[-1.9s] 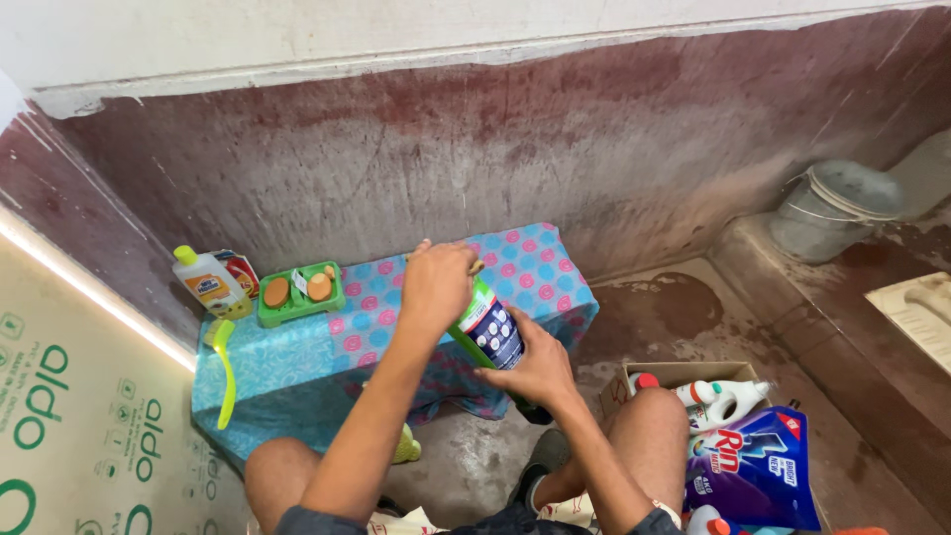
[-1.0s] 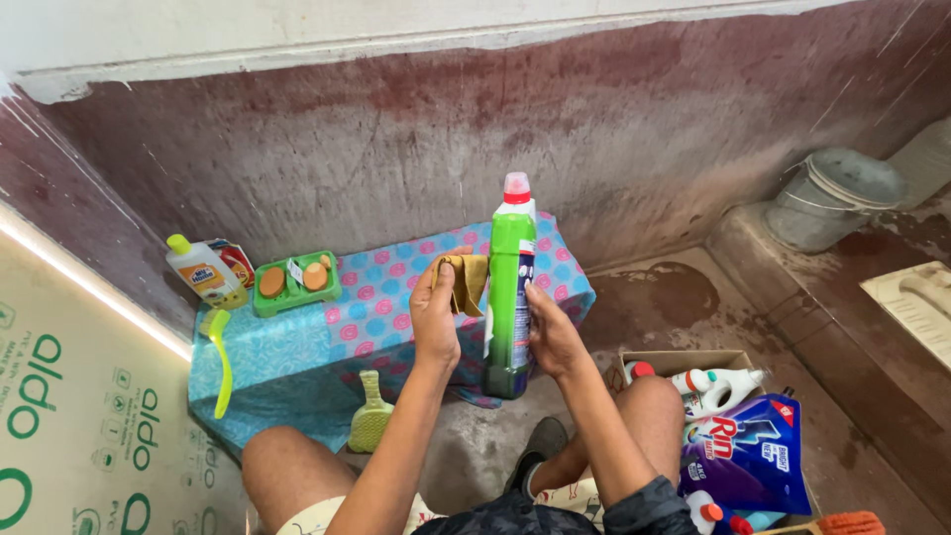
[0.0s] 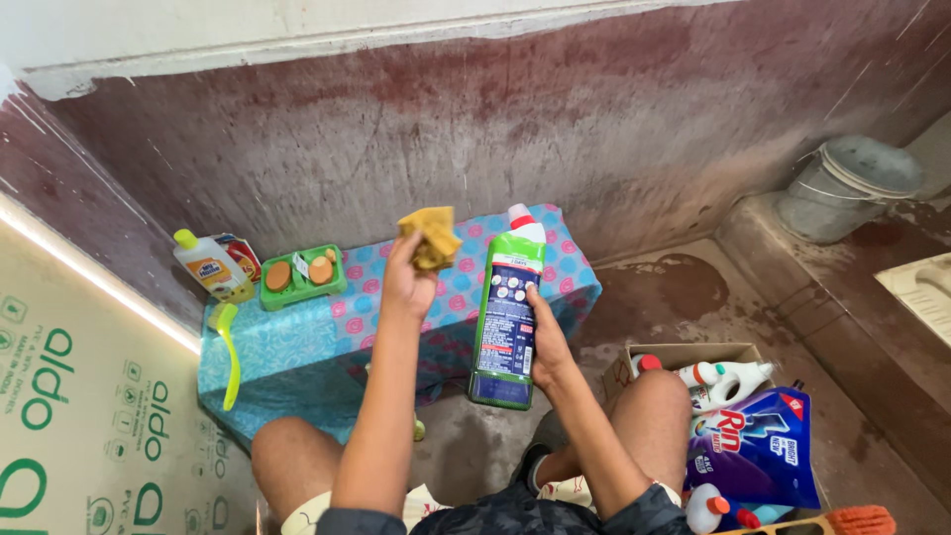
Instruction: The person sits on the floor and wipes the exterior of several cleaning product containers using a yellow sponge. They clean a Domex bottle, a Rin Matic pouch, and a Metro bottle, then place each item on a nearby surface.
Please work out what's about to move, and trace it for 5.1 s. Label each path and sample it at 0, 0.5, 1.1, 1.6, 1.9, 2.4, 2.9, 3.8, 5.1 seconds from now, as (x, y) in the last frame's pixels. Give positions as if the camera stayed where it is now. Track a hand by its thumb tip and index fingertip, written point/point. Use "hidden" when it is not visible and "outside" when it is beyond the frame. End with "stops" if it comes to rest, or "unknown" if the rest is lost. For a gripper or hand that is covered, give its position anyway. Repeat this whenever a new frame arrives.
green Domex bottle: (510, 311) (512, 310) (508, 318) (545, 301) (527, 305) (531, 306) (537, 296) (528, 310) (498, 264)
yellow sponge cloth: (431, 236) (444, 274) (521, 263) (510, 384) (472, 251) (547, 286) (546, 416) (557, 262) (422, 366)
left hand: (409, 232)/(418, 219) (404, 270)/(433, 258) (504, 277)/(527, 248) (499, 390)/(524, 378) (471, 259)/(474, 238) (530, 289)/(561, 278) (529, 415)/(554, 408) (542, 268)/(561, 260) (420, 324)/(448, 338)
right hand: (531, 288)/(498, 301) (531, 288)/(510, 298) (531, 295)/(509, 299) (576, 280)/(539, 285) (537, 300)/(522, 300) (562, 293)/(537, 289) (568, 285)/(544, 280) (528, 304)/(529, 294) (514, 253)/(492, 257)

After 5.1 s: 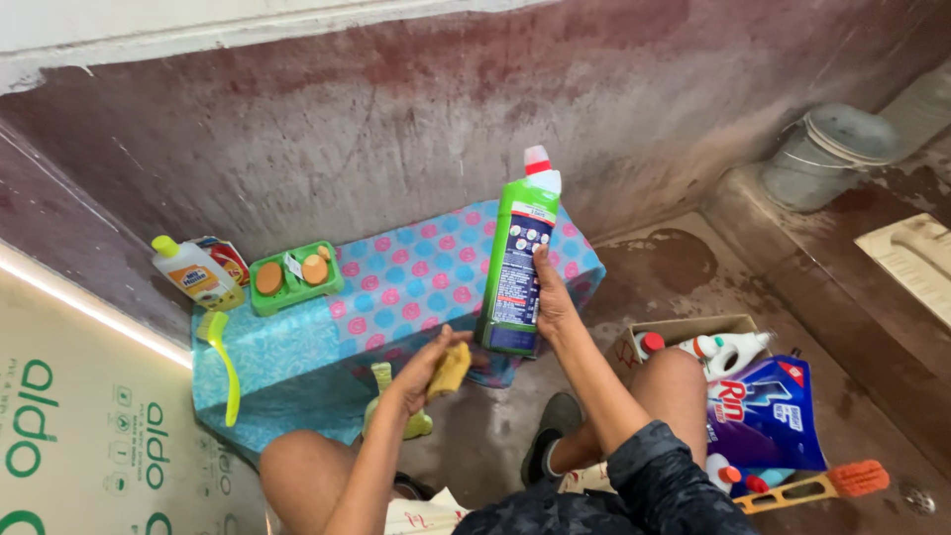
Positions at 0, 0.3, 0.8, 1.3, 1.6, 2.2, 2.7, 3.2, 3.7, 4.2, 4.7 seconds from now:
green Domex bottle: (522, 259) (454, 242) (376, 218) (358, 204) (337, 199) (337, 203) (336, 207) (337, 209) (334, 224) stops
yellow sponge cloth: (449, 369) (434, 364) (359, 306) (384, 281) (375, 269) (380, 273) (381, 277) (380, 279) (373, 274) (466, 265) (623, 282)
left hand: (444, 327)/(471, 337) (413, 312)/(459, 322) (381, 285)/(333, 272) (367, 263)/(362, 260) (361, 258)/(348, 252) (364, 265)/(351, 261) (364, 268)/(349, 263) (363, 267)/(348, 265) (365, 266)/(347, 262) (456, 267)/(447, 241) (619, 281)/(620, 273)
right hand: (539, 246)/(514, 251) (473, 225)/(433, 229) (358, 223)/(365, 197) (340, 215)/(347, 180) (320, 208)/(323, 178) (323, 211)/(322, 184) (323, 215)/(323, 185) (327, 219)/(331, 191) (345, 225)/(361, 194) (477, 260)/(473, 260) (633, 283)/(629, 278)

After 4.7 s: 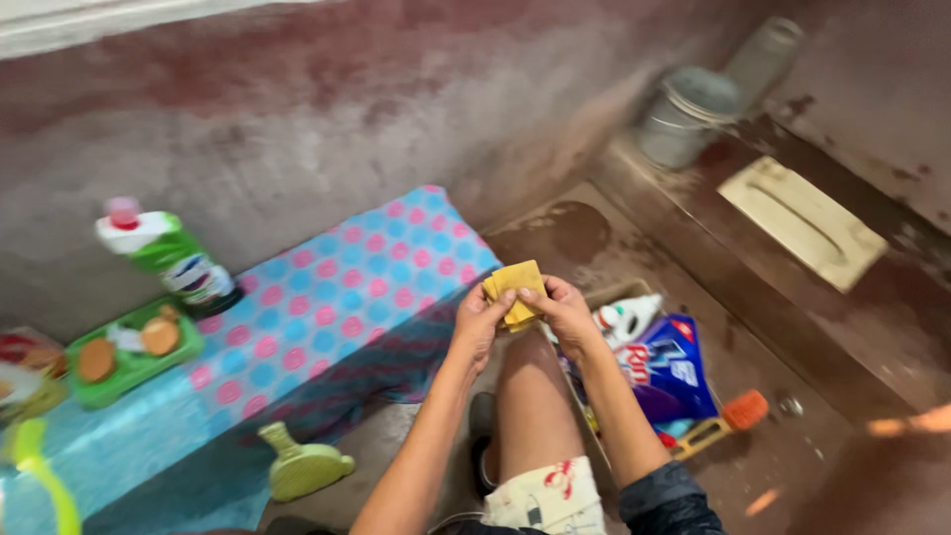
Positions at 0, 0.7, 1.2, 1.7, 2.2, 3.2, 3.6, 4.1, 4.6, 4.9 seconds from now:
yellow sponge cloth: (516, 291) (607, 378) (578, 355) (578, 355) (580, 355) (591, 354) (590, 342) (457, 302) (440, 331) (444, 324)
blue and purple Rin Matic pouch: (663, 370) (663, 370) (663, 370) (663, 370) (663, 370) (643, 363) (704, 333) (668, 320) (554, 345) (552, 351)
left hand: (510, 292)/(511, 282) (607, 379)/(610, 372) (580, 357)/(580, 351) (579, 354)/(578, 349) (581, 356)/(582, 349) (591, 354)/(591, 346) (588, 341)/(591, 332) (448, 305)/(445, 286) (434, 329)/(438, 312) (441, 322)/(443, 302)
right hand: (525, 291)/(521, 285) (617, 383)/(614, 375) (669, 384)/(674, 380) (630, 439)/(655, 432) (685, 396)/(733, 390) (654, 371)/(663, 383) (727, 316)/(736, 318) (778, 274)/(765, 260) (629, 250)/(616, 235) (637, 266)/(702, 220)

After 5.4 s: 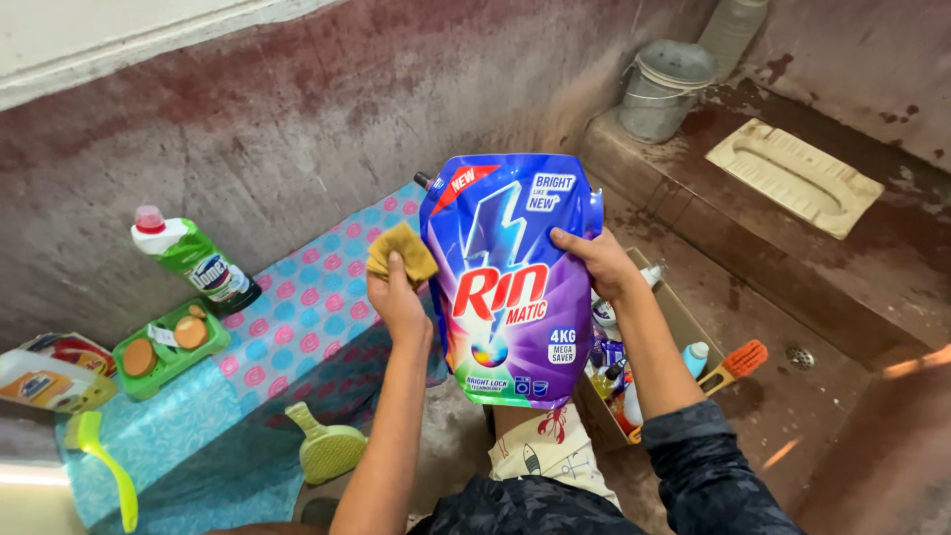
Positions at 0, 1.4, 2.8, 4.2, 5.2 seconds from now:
yellow sponge cloth: (401, 254) (594, 201) (534, 307) hidden (468, 270)
blue and purple Rin Matic pouch: (507, 282) (503, 276) (566, 270) (555, 260) (561, 267)
left hand: (396, 254)/(395, 241) (585, 221)/(609, 200) (512, 320)/(542, 292) (614, 371)/(610, 362) (461, 284)/(465, 254)
right hand: (557, 235)/(550, 223) (561, 247)/(561, 217) (616, 247)/(609, 228) (603, 239)/(602, 231) (603, 244)/(603, 229)

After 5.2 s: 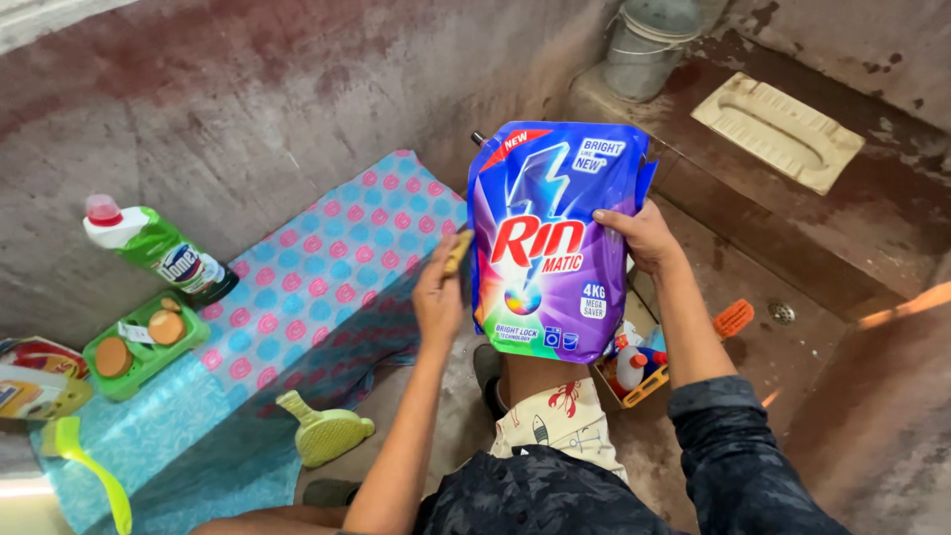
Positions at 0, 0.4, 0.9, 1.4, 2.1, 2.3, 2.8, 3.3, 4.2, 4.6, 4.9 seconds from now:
yellow sponge cloth: (458, 250) (484, 355) (466, 328) (447, 265) (448, 189) (463, 153) (386, 159) (453, 147) (408, 166) (422, 143) (447, 160)
blue and purple Rin Matic pouch: (553, 241) (569, 247) (560, 245) (563, 201) (546, 253) (553, 255) (540, 265) (536, 262) (534, 270) stops
left hand: (451, 264)/(453, 233) (474, 363)/(482, 335) (473, 328)/(476, 309) (461, 268)/(457, 247) (457, 204)/(437, 169) (475, 181)/(455, 139) (360, 160)/(362, 146) (442, 167)/(462, 145) (379, 147)/(407, 147) (389, 125)/(422, 122) (441, 162)/(453, 139)
right hand: (597, 215)/(596, 198) (615, 221)/(617, 197) (608, 212)/(613, 194) (628, 191)/(649, 158) (585, 263)/(604, 241) (581, 272)/(599, 251) (574, 270)/(585, 250) (571, 273)/(581, 251) (574, 286)/(582, 268) (573, 289)/(582, 269) (578, 287)/(588, 265)

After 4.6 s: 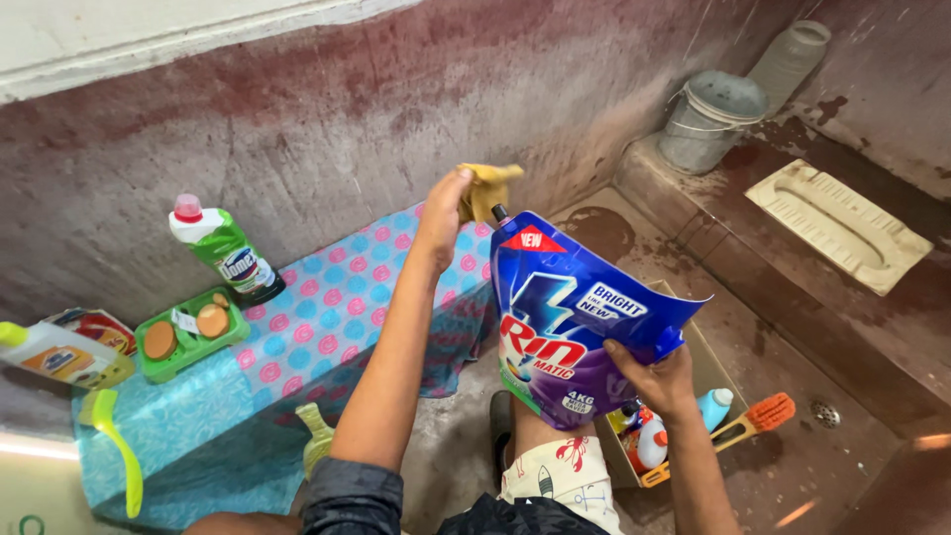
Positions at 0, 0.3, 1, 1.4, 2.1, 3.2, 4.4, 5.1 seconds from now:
yellow sponge cloth: (487, 189) (510, 208) (477, 161) (566, 231) hidden (672, 221) (674, 363) (612, 432)
blue and purple Rin Matic pouch: (572, 322) (575, 322) (572, 326) (575, 328) (546, 311) (615, 326) (589, 304) (594, 305)
left hand: (461, 169)/(490, 170) (505, 209)/(517, 189) (475, 156)/(493, 145) (573, 240)/(586, 221) (744, 371)/(779, 375) (665, 242)/(642, 156) (663, 221)/(627, 214) (685, 240)/(649, 229)
right hand: (610, 346)/(621, 327) (616, 345)/(628, 324) (608, 348)/(617, 331) (607, 339)/(617, 320) (624, 318)/(662, 301) (701, 216)/(678, 199) (671, 376)/(677, 346) (610, 432)/(601, 421)

